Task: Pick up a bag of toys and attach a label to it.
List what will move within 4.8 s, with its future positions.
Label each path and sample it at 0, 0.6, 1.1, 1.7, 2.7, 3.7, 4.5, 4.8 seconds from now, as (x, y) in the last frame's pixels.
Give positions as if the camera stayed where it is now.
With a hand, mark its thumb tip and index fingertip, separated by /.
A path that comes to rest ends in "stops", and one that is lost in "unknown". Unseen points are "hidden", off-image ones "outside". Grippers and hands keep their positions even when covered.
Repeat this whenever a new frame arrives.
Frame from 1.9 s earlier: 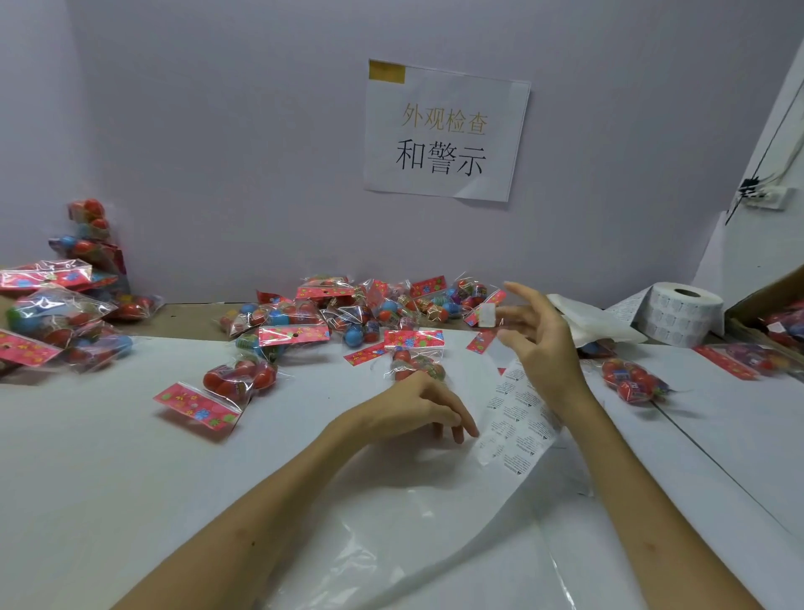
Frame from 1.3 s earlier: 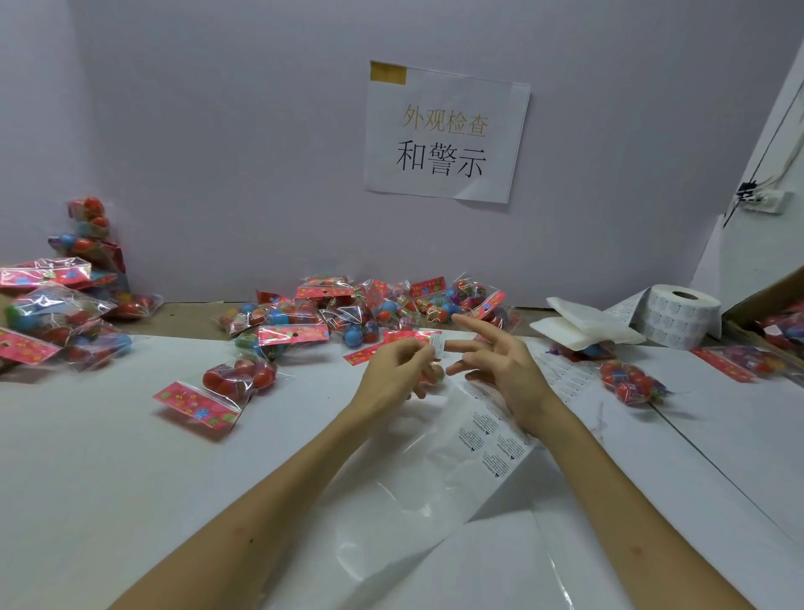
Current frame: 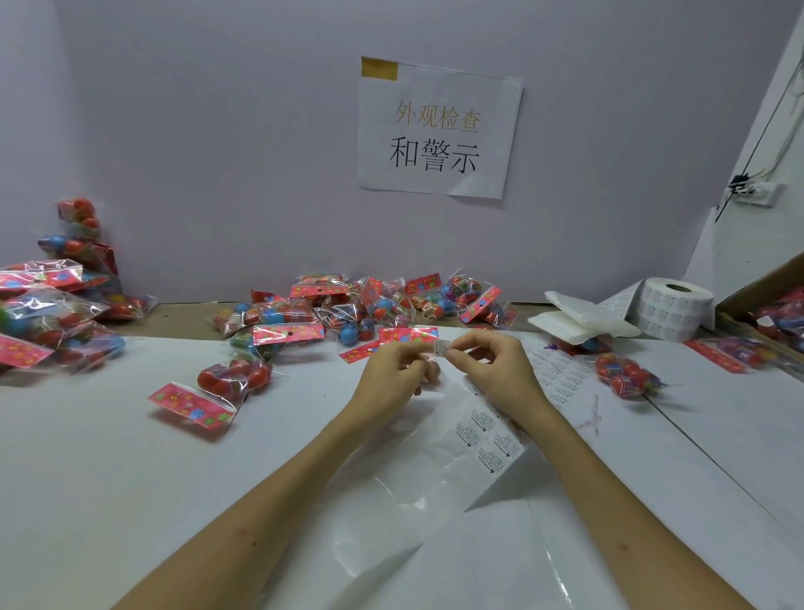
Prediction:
clear toy bag with red header: (413, 345) (413, 345) (400, 315) (376, 320) (377, 321) (384, 320) (404, 318) (409, 320)
small white label: (441, 347) hidden hidden (444, 306) (419, 332) (429, 339) (435, 355) (437, 357)
left hand: (414, 361)/(434, 346) (387, 356)/(382, 364) (406, 358)/(399, 349) (400, 340)/(394, 333) (405, 334)/(396, 329) (413, 344)/(401, 333) (429, 345)/(417, 332) (436, 350)/(413, 331)
right hand: (446, 351)/(449, 353) (434, 375)/(450, 330) (437, 364)/(448, 314) (451, 346)/(448, 314) (432, 360)/(424, 332) (445, 338)/(454, 320) (441, 340)/(441, 342) (443, 343)/(443, 348)

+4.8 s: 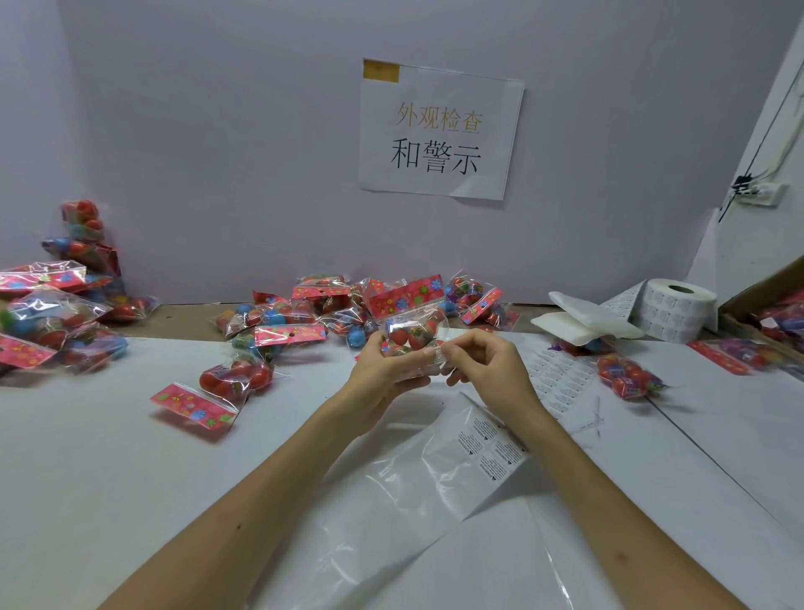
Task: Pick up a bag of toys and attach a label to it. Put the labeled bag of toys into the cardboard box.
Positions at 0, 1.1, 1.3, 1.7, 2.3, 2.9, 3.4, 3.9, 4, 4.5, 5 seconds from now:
clear toy bag with red header: (410, 322) (413, 325) (415, 327) (416, 329) (447, 340) (426, 325) (440, 320) (443, 331) (454, 339) (643, 250) hidden
left hand: (437, 352)/(415, 333) (435, 377)/(411, 333) (437, 361)/(415, 334) (434, 364)/(413, 336) (455, 388)/(442, 347) (430, 360)/(425, 337) (436, 356)/(422, 331) (418, 334)/(412, 326) (426, 341)/(419, 331) (426, 348)/(435, 348) (414, 355)/(421, 359)
right hand: (444, 344)/(444, 350) (443, 350)/(445, 356) (445, 349)/(445, 357) (440, 352)/(446, 339) (453, 347)/(455, 347) (436, 355)/(442, 332) (467, 326)/(489, 290) (480, 319)/(467, 312) (474, 326)/(471, 316) (625, 311)/(612, 300) (536, 328)/(533, 315)

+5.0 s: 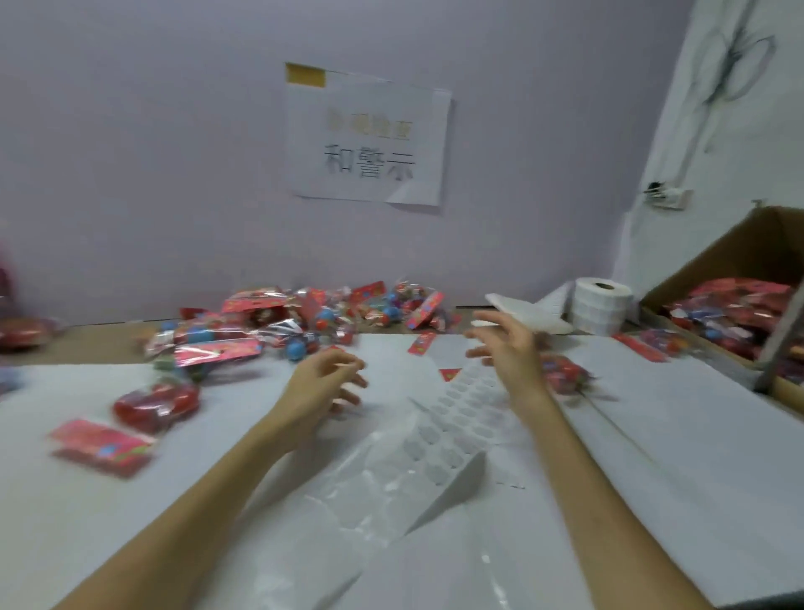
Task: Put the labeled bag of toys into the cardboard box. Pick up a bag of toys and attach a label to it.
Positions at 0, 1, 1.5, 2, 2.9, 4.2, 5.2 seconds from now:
clear toy bag with blue and red eggs: hidden hidden hidden (314, 358) (339, 406) (364, 353) (368, 357)
bunch of toy bags: hidden outside outside (216, 336) (252, 341) stops
clear toy bag with red eggs: (132, 423) (132, 423) (132, 423) (205, 454) (179, 424) (237, 395) (237, 395)
clear toy bag with green egg: (205, 356) (205, 356) (205, 356) (304, 407) hidden hidden hidden
left hand: (356, 366)/(364, 369) (48, 307)/outside (49, 321)/outside (242, 331)/(240, 315) (314, 425)/(313, 381) (350, 347)/(360, 364) (364, 351)/(376, 369)
right hand: (476, 331)/(473, 318) (360, 408)/(354, 406) (353, 385)/(351, 407) (376, 434)/(358, 418) (356, 408)/(369, 356) (390, 367)/(406, 316) (387, 361)/(383, 368)

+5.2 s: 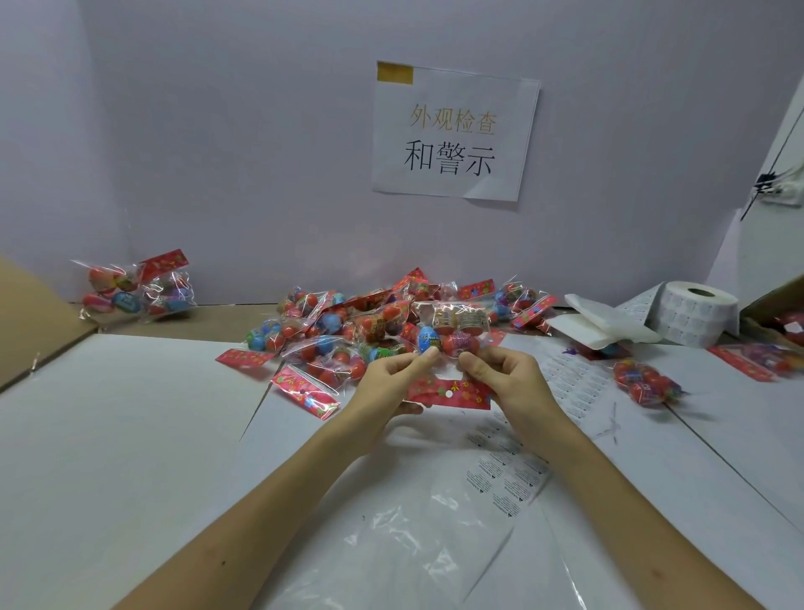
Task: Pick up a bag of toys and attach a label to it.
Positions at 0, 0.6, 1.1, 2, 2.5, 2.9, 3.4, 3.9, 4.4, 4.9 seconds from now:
long strip of label backing paper: (475, 479) (475, 479) (475, 479) (475, 479) (475, 479) (472, 468) (473, 455) (464, 440) (463, 443) (455, 446)
clear toy bag with blue and red eggs: (448, 352) (444, 358) (466, 345) (430, 355) (420, 373) (438, 367) stops
left hand: (439, 346)/(450, 364) (435, 355)/(437, 366) (412, 347)/(417, 358) (442, 370)/(438, 362) (428, 377)/(393, 325) (453, 406)/(459, 399) (467, 408)/(470, 418) (464, 387)/(470, 394) (464, 391)/(470, 390) (448, 405)/(466, 396)
right hand: (462, 357)/(454, 364) (458, 348)/(439, 352) (468, 354)/(474, 327) (453, 368)/(447, 359) (475, 461)/(455, 396) (466, 443)/(460, 406) (468, 392)/(463, 394) (450, 399)/(465, 386) (453, 391)/(462, 388) (467, 377)/(463, 383)

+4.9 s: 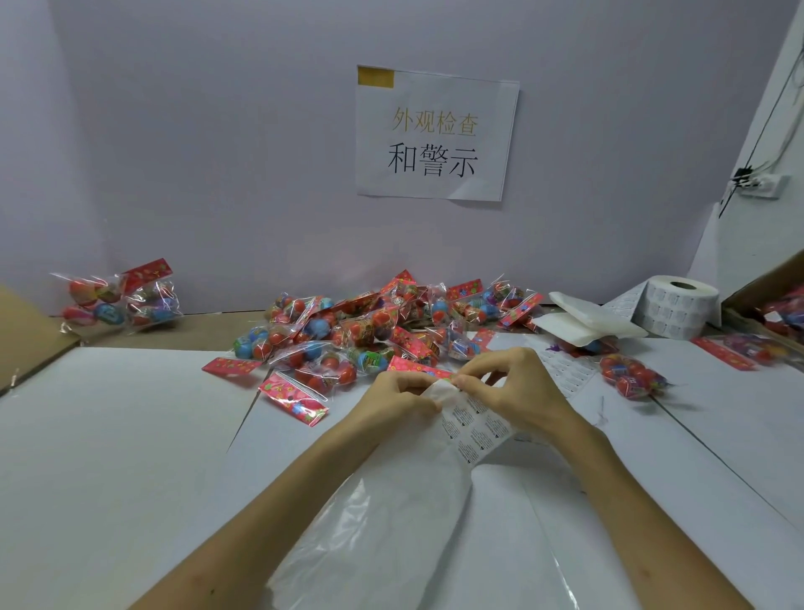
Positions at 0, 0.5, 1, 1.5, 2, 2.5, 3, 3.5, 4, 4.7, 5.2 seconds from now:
long strip of label backing paper: (443, 447) (444, 445) (438, 446) (450, 450) (463, 484) stops
clear toy bag with blue and red eggs: (417, 367) (417, 367) (417, 367) (417, 367) (417, 367) (417, 367) (417, 367) (422, 400) (415, 373) (387, 342) (387, 343)
small white label: hidden hidden hidden (465, 373) (463, 352) (450, 350) (448, 361) (447, 357) (443, 345) (437, 325) (421, 338)
left hand: (437, 406)/(454, 396) (435, 403)/(450, 390) (431, 415)/(433, 376) (447, 425)/(453, 377) (463, 385)/(472, 392) (434, 351)/(454, 346) (431, 367)/(443, 353) (406, 368)/(397, 354) (414, 373)/(379, 344) (404, 348)/(398, 349) (407, 346)/(402, 348)
right hand: (455, 378)/(451, 383) (449, 394)/(453, 377) (450, 392)/(455, 386) (472, 365)/(474, 368) (475, 348)/(472, 351) (438, 388)/(442, 344) (455, 370)/(455, 361) (452, 380)/(444, 355) (440, 389)/(436, 337) (455, 369)/(442, 325) (444, 380)/(425, 334)

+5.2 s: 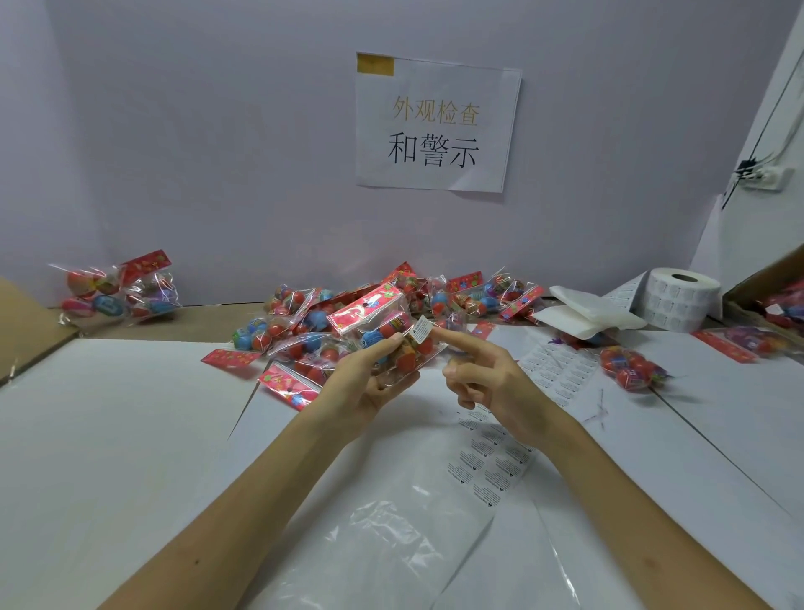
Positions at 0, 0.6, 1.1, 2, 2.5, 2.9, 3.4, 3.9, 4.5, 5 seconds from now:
clear toy bag with blue and red eggs: (386, 332) (384, 334) (382, 338) (415, 330) stops
small white label: (421, 330) (418, 333) (416, 337) (442, 364) (438, 356) (434, 356) (437, 359) stops
left hand: (406, 337)/(402, 340) (403, 337)/(402, 339) (403, 341)/(396, 346) (444, 368)/(433, 352) (435, 348)/(421, 339) (427, 344)/(418, 340) (434, 369)/(419, 342) (428, 354)/(416, 343) (440, 367)/(422, 342) (430, 362)/(420, 348)
right hand: (443, 371)/(425, 325) (434, 375)/(423, 327) (441, 373)/(426, 326) (440, 354)/(442, 341) (443, 348)/(440, 339) (441, 359)/(435, 338) (450, 350)/(437, 344) (441, 367)/(435, 341) (449, 354)/(436, 345) (440, 365)/(434, 341)

